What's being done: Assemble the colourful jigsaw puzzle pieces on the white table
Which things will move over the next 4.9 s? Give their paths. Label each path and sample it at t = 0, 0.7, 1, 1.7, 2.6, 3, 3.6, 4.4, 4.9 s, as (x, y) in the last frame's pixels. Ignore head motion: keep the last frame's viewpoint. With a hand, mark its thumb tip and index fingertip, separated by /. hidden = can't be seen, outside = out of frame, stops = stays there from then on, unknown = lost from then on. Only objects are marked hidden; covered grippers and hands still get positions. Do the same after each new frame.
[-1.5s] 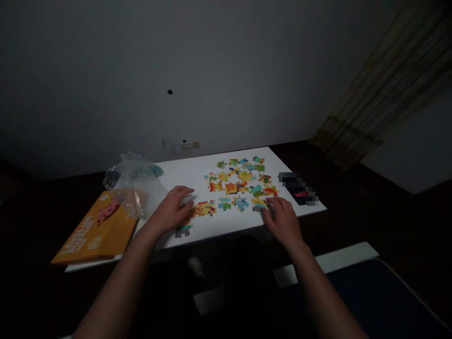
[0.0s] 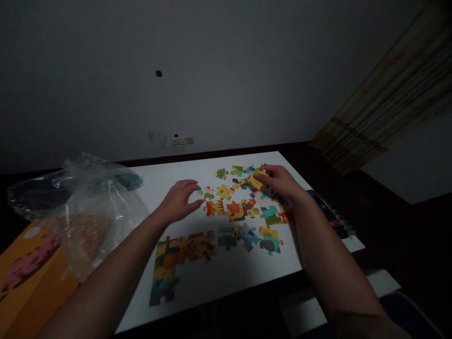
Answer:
yellow-green puzzle piece: (256, 181) (271, 174) (286, 167) (258, 190) stops
right hand: (253, 176)/(255, 179) (277, 168)/(272, 166) (295, 163)/(294, 159) (258, 183)/(260, 182) (381, 166)/(364, 173) (359, 167)/(360, 170) (300, 156)/(300, 162) (265, 172)/(260, 169) (275, 239)/(271, 224)

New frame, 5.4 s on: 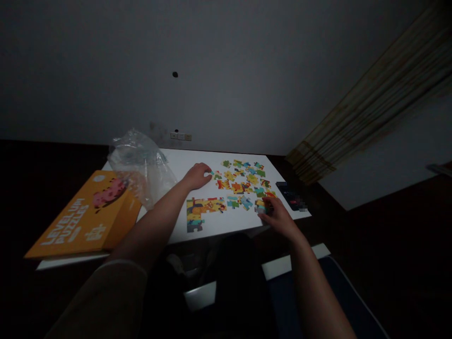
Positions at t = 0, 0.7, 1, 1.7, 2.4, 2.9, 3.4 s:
yellow, teal and grey puzzle piece: (261, 205) (212, 217) (209, 221) (206, 225) (201, 212) (200, 208) (204, 203)
right hand: (260, 213)/(262, 200) (213, 218)/(210, 215) (212, 219)/(209, 218) (206, 240)/(206, 222) (199, 234)/(204, 209) (196, 232)/(202, 205) (196, 228)/(201, 204)

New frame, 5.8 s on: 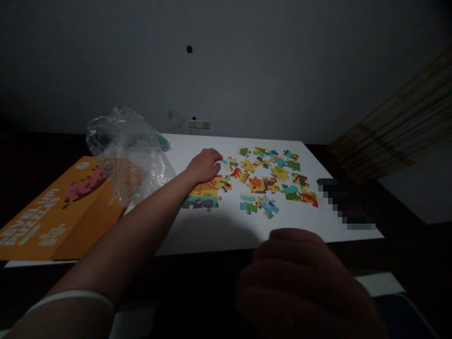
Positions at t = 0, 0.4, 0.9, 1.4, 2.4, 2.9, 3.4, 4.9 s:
orange puzzle piece: (257, 185) (257, 185) (257, 185) (256, 184) (252, 169) (254, 170) (253, 177) (242, 174)
red and yellow striped puzzle piece: (240, 175) (240, 175) (240, 175) (240, 175) (239, 175) (240, 180) (236, 182) (243, 184)
left hand: (218, 164)/(222, 160) (218, 164)/(222, 161) (222, 163)/(223, 161) (221, 165)/(223, 161) (238, 181)/(235, 171) (239, 179)/(239, 176) (239, 190)/(238, 179) (219, 166)/(223, 162)

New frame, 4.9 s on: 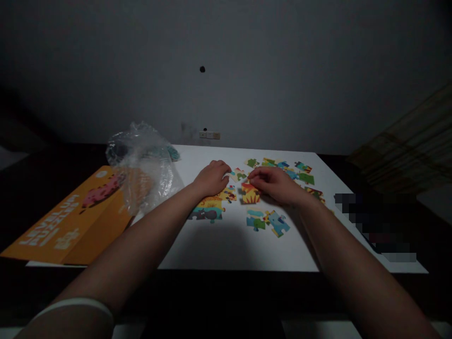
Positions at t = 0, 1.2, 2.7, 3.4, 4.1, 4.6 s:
orange puzzle piece: (249, 186) hidden hidden (264, 185) (266, 184) (235, 209)
red and yellow striped puzzle piece: (250, 197) (231, 209) (265, 190) (270, 205) stops
right hand: (248, 183)/(248, 184) (232, 222)/(225, 206) (267, 186)/(269, 186) (271, 178)/(264, 177) (265, 190)/(258, 176) (236, 202)/(234, 198)

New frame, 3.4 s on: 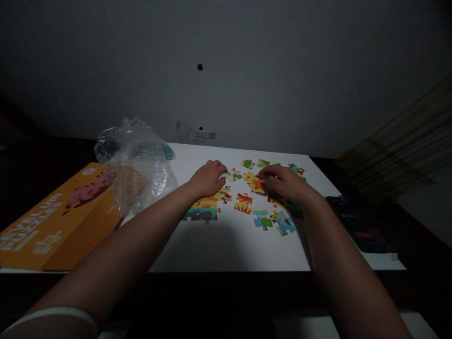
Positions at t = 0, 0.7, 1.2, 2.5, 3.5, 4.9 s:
orange puzzle piece: (259, 186) (261, 185) (230, 209) (274, 171) hidden hidden
yellow patterned puzzle piece: (249, 177) (249, 177) (249, 177) (249, 177) (249, 177) (246, 190)
right hand: (266, 179)/(259, 179) (259, 191)/(253, 177) (232, 203)/(230, 199) (277, 161)/(272, 158) (249, 188)/(245, 174) (249, 190)/(240, 182)

